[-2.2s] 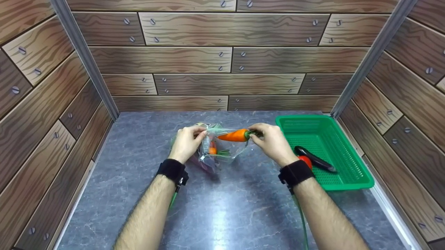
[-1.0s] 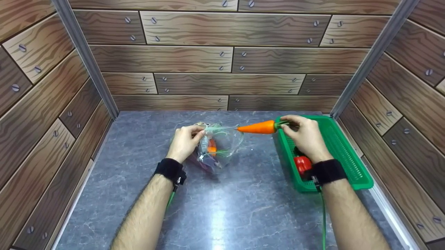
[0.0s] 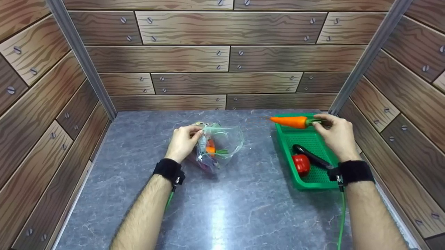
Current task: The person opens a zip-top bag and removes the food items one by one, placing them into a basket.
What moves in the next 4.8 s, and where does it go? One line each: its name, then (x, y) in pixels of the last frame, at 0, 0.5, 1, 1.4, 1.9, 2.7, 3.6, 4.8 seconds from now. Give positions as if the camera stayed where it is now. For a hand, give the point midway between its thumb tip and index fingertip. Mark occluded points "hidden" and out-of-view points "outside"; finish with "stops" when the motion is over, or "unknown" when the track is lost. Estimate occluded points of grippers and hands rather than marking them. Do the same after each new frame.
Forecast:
orange carrot with green stem: (293, 122) (306, 132) (305, 142) (306, 147) (305, 152) (308, 156) stops
right hand: (317, 123) (326, 132) (323, 140) (323, 146) (325, 156) (320, 147) (284, 132) (243, 141)

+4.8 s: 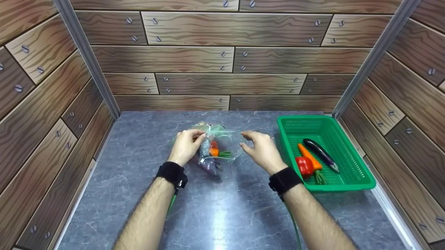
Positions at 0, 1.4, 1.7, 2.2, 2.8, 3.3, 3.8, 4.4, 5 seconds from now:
orange carrot with green stem: (214, 151) (214, 154) (215, 155) (217, 157) (218, 159) (218, 154) (222, 149) (234, 140) (245, 135)
right hand: (246, 142) (226, 160) (228, 162) (232, 166) (234, 166) (237, 159) (243, 151) (256, 143) (268, 138)

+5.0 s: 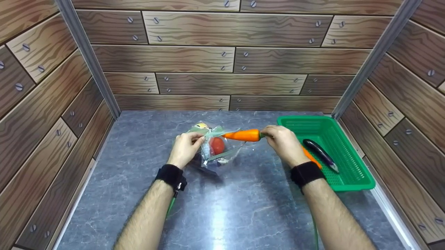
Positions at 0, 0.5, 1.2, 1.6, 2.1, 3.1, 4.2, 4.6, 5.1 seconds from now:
orange carrot with green stem: (245, 135) (258, 132) (278, 126) (294, 127) (308, 134) (317, 151) (315, 154) stops
right hand: (269, 138) (282, 136) (302, 134) (316, 136) (328, 143) (336, 159) (324, 148) (310, 138) (290, 132)

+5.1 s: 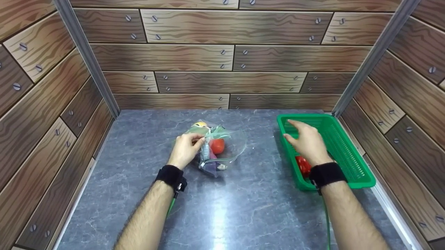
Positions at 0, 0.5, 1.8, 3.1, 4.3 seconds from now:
long purple eggplant: (208, 165) (208, 165) (208, 165) (216, 164) (218, 160)
right hand: (290, 131) (270, 130) (235, 148) (229, 170) (233, 163)

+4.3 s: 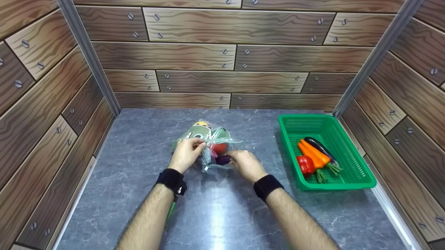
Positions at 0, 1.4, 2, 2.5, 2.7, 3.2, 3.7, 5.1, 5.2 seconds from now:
long purple eggplant: (220, 160) (239, 141) (252, 135) (269, 127) (277, 126) (295, 127) (307, 133) (309, 152) (309, 152)
right hand: (234, 163) (259, 142) (272, 136) (289, 131) (297, 130) (313, 132) (323, 139) (324, 157) (324, 159)

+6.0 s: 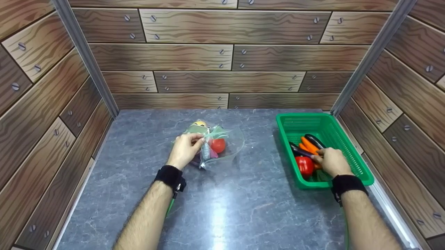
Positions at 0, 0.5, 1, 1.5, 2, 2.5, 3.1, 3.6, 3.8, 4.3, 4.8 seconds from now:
right hand: (318, 158) (308, 142) (293, 136) (277, 135) (265, 133) (252, 135) (238, 140) (232, 149) (230, 152) (225, 156) (222, 160)

